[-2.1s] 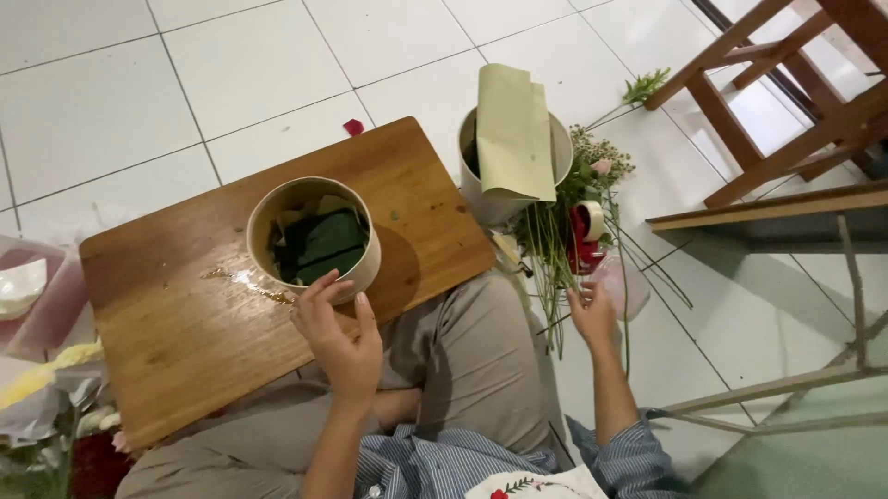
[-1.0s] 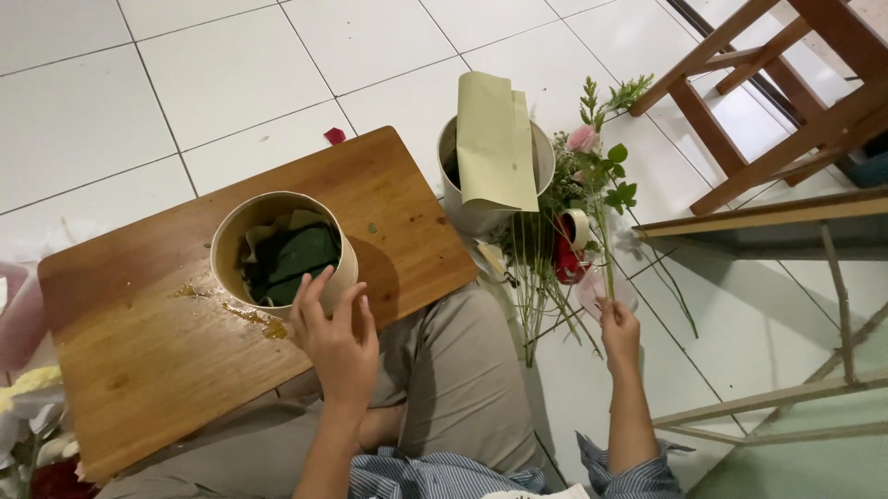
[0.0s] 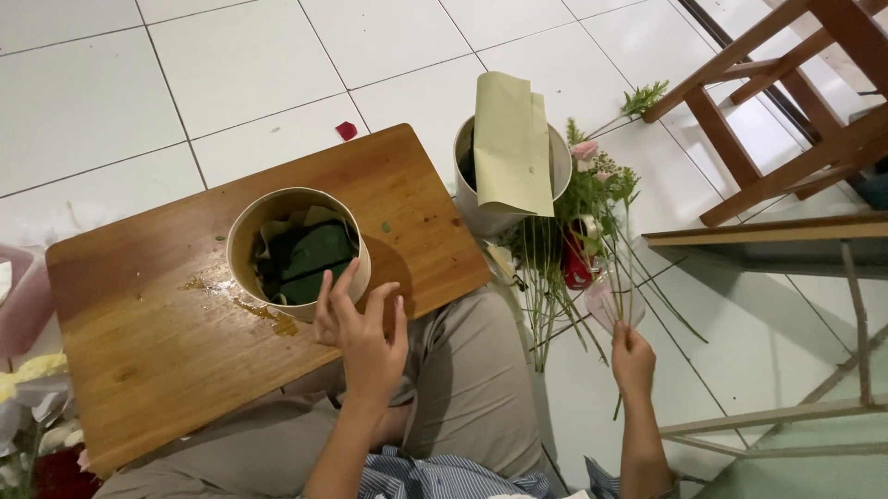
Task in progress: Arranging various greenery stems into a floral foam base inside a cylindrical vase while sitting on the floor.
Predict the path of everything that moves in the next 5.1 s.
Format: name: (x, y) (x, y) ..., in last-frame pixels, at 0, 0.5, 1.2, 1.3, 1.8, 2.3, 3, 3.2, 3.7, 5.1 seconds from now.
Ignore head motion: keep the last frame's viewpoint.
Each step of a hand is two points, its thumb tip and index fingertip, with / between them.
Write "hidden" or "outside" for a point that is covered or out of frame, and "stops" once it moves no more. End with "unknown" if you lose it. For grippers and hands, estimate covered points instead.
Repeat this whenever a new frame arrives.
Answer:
long leafy goldenrod stem: (610, 222) (608, 214) (606, 204) (610, 204) (574, 213) (584, 197) (457, 99) (361, 120) (351, 170) (394, 112)
pink rose with leafy stem: (609, 236) (605, 260) (620, 245) (620, 244) (599, 280) hidden hidden hidden hidden hidden
thin bare stalk: hidden hidden hidden hidden hidden hidden hidden (303, 232) (298, 230) (329, 186)
left hand: (396, 299)/(396, 288) (397, 297)/(400, 288) (394, 301)/(395, 294) (394, 301)/(395, 294) (396, 301)/(395, 294) (394, 301)/(395, 291) (285, 304)/(307, 294) (357, 290)/(350, 270) (365, 224)/(362, 227) (394, 240)/(380, 228)
right hand: (620, 324)/(613, 333) (620, 341)/(613, 341) (641, 341)/(622, 361) (637, 334)/(623, 358) (613, 339)/(603, 360) (599, 324)/(595, 326) (554, 221)/(546, 238) (483, 209)/(480, 223) (478, 225)/(476, 239) (510, 212)/(501, 220)

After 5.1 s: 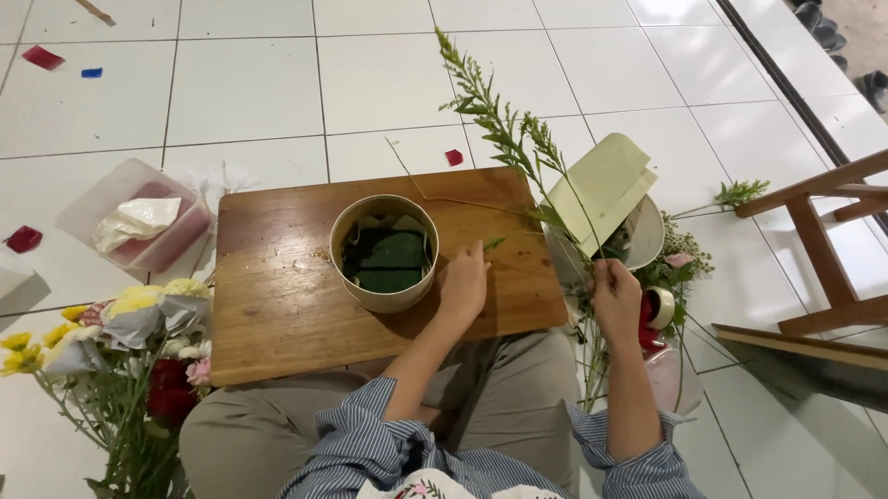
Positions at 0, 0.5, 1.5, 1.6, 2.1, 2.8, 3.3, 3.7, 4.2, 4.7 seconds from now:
bushy yellow-green goldenrod sprig: (552, 164) (624, 189) (531, 184) (528, 187) (567, 195) (358, 219) (370, 92) (329, 132) (313, 155) (316, 129)
long leafy goldenrod stem: (516, 152) (582, 168) (466, 228) (466, 233) (489, 246) (472, 235) stops
left hand: (490, 260)/(478, 247) (473, 290)/(473, 276) (528, 272)/(527, 269) (533, 277)/(531, 275) (553, 287)/(537, 288) (410, 238)/(421, 229) (338, 242)/(333, 221) (338, 222)/(330, 203) (353, 200)/(355, 194) (353, 202)/(354, 200)
right hand: (601, 263)/(589, 268) (650, 289)/(636, 292) (575, 265)/(564, 259) (580, 269)/(572, 262) (624, 285)/(612, 275) (467, 265)/(456, 261) (358, 184)/(359, 180) (363, 206)/(350, 200) (373, 209)/(363, 206) (372, 215)/(364, 212)

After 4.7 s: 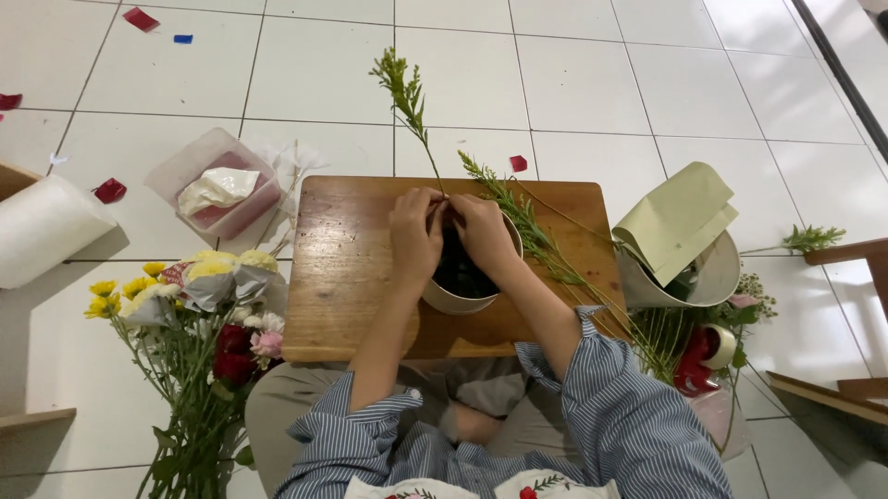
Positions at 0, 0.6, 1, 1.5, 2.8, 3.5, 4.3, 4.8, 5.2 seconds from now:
bushy yellow-green goldenrod sprig: (418, 128) (395, 125) (415, 137) (436, 140) (450, 160) (461, 142) (447, 169) stops
slender green sprig: hidden hidden hidden hidden hidden hidden hidden (582, 239) (606, 252)
left hand: (443, 205)/(445, 203) (439, 205)/(437, 203) (441, 200)/(437, 201) (438, 208)/(432, 208) (446, 211)/(440, 199) (441, 205)/(439, 209) (446, 216)/(415, 196) (580, 335)/(598, 313) (607, 340)/(611, 306)
right hand: (454, 219)/(447, 214) (451, 221)/(446, 212) (451, 221)/(446, 217) (443, 224)/(441, 220) (443, 225)/(440, 217) (459, 215)/(460, 212) (595, 299)/(603, 291) (623, 296)/(620, 287) (663, 318)/(654, 310)

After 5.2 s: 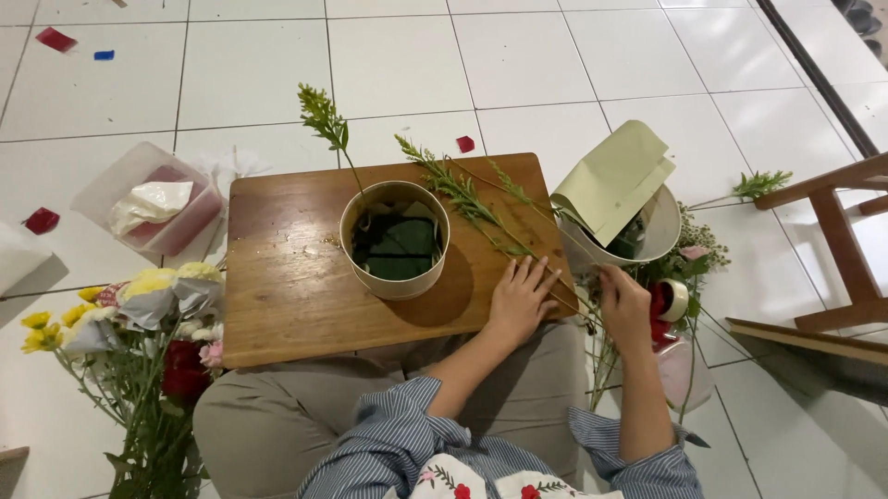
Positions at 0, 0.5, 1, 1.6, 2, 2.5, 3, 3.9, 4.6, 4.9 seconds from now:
bushy yellow-green goldenrod sprig: (337, 139) (337, 139) (337, 139) (337, 139) (337, 139) (337, 139) (337, 139) (337, 139) (346, 113) (349, 111)
slender green sprig: (545, 218) (662, 270) (692, 147) (566, 67) (629, 88) (635, 116) (689, 167) (458, 72) (455, 70) (432, 73)
left hand: (558, 304)/(559, 271) (555, 299)/(557, 266) (548, 305)/(547, 273) (373, 206)/(360, 182) (462, 244)/(457, 218) (495, 261)/(495, 264) (474, 299)/(482, 259) (362, 198)/(336, 180) (369, 185)/(376, 187) (370, 186)/(376, 190)
right hand: (605, 274)/(597, 268) (733, 337)/(724, 327) (661, 261)/(657, 253) (488, 159)/(483, 157) (520, 162)/(518, 162) (552, 190)/(549, 191) (600, 181)/(596, 179) (443, 171)/(440, 175) stops

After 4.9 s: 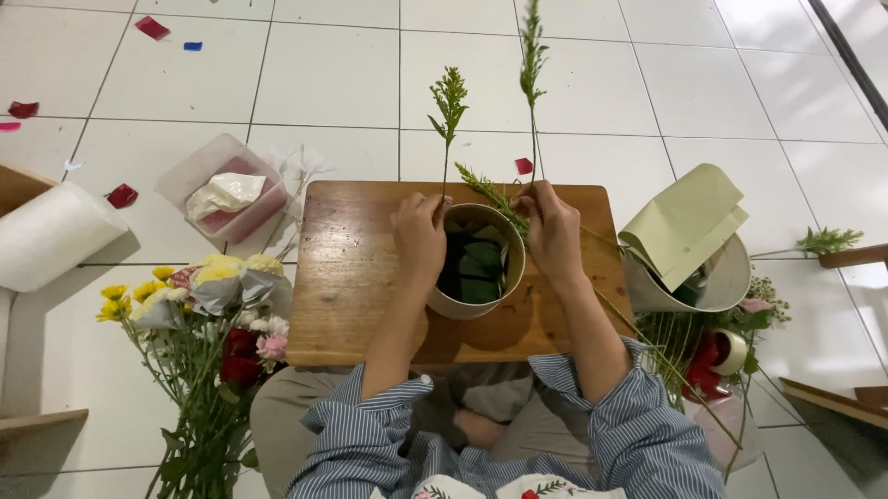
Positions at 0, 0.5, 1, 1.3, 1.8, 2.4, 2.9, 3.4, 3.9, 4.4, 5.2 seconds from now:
bushy yellow-green goldenrod sprig: (448, 133) (445, 129) (443, 128) (439, 129) (436, 143) (443, 175) stops
slender green sprig: (533, 104) (532, 112) (541, 104) (574, 114) (652, 107) (670, 147) (673, 235) (654, 226) (644, 249) (633, 223) (669, 220)
left hand: (448, 203)/(451, 208) (448, 202)/(452, 208) (449, 202)/(451, 208) (449, 202)/(450, 211) (440, 205)/(440, 204) (554, 284)/(560, 277) (558, 288)/(558, 287) (569, 301)/(572, 298) (567, 295)/(562, 299) (573, 308)/(578, 299) (570, 300)/(569, 298)
right hand: (521, 197)/(516, 202) (513, 199)/(510, 202) (511, 202)/(511, 208) (498, 210)/(500, 213) (548, 199)/(541, 197) (593, 240)/(589, 237) (591, 269)/(587, 270) (585, 273)/(584, 273) (586, 269)/(586, 281) (580, 279)/(582, 273) (588, 277)/(591, 283)

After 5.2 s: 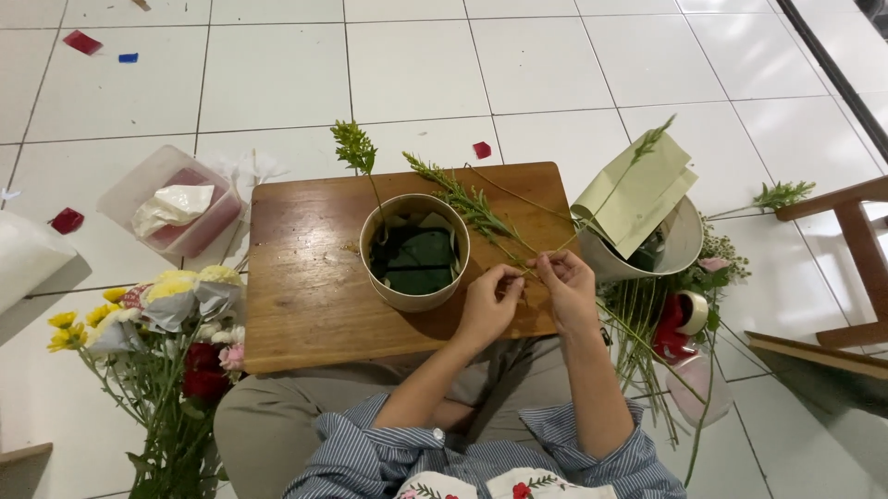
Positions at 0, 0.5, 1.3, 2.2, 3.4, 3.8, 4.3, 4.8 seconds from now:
slender green sprig: (610, 191) (667, 216) (627, 187) (564, 219) (543, 231) stops
long leafy goldenrod stem: (499, 229) (499, 229) (499, 229) (499, 229) (511, 247) (511, 248) (536, 224) (529, 235)
left hand: (523, 280)/(523, 278) (516, 281)/(520, 282) (518, 280)/(520, 277) (544, 285)/(545, 266) (545, 299)/(550, 294) (555, 298)/(550, 296) (560, 290)/(561, 289) (558, 293)/(560, 292)
right hand: (538, 256)/(542, 261) (538, 267)/(536, 273) (541, 260)/(542, 262) (600, 261)/(594, 262) (582, 307)/(591, 312) (575, 302)/(577, 305) (576, 295)/(568, 297) (582, 297)/(577, 297)

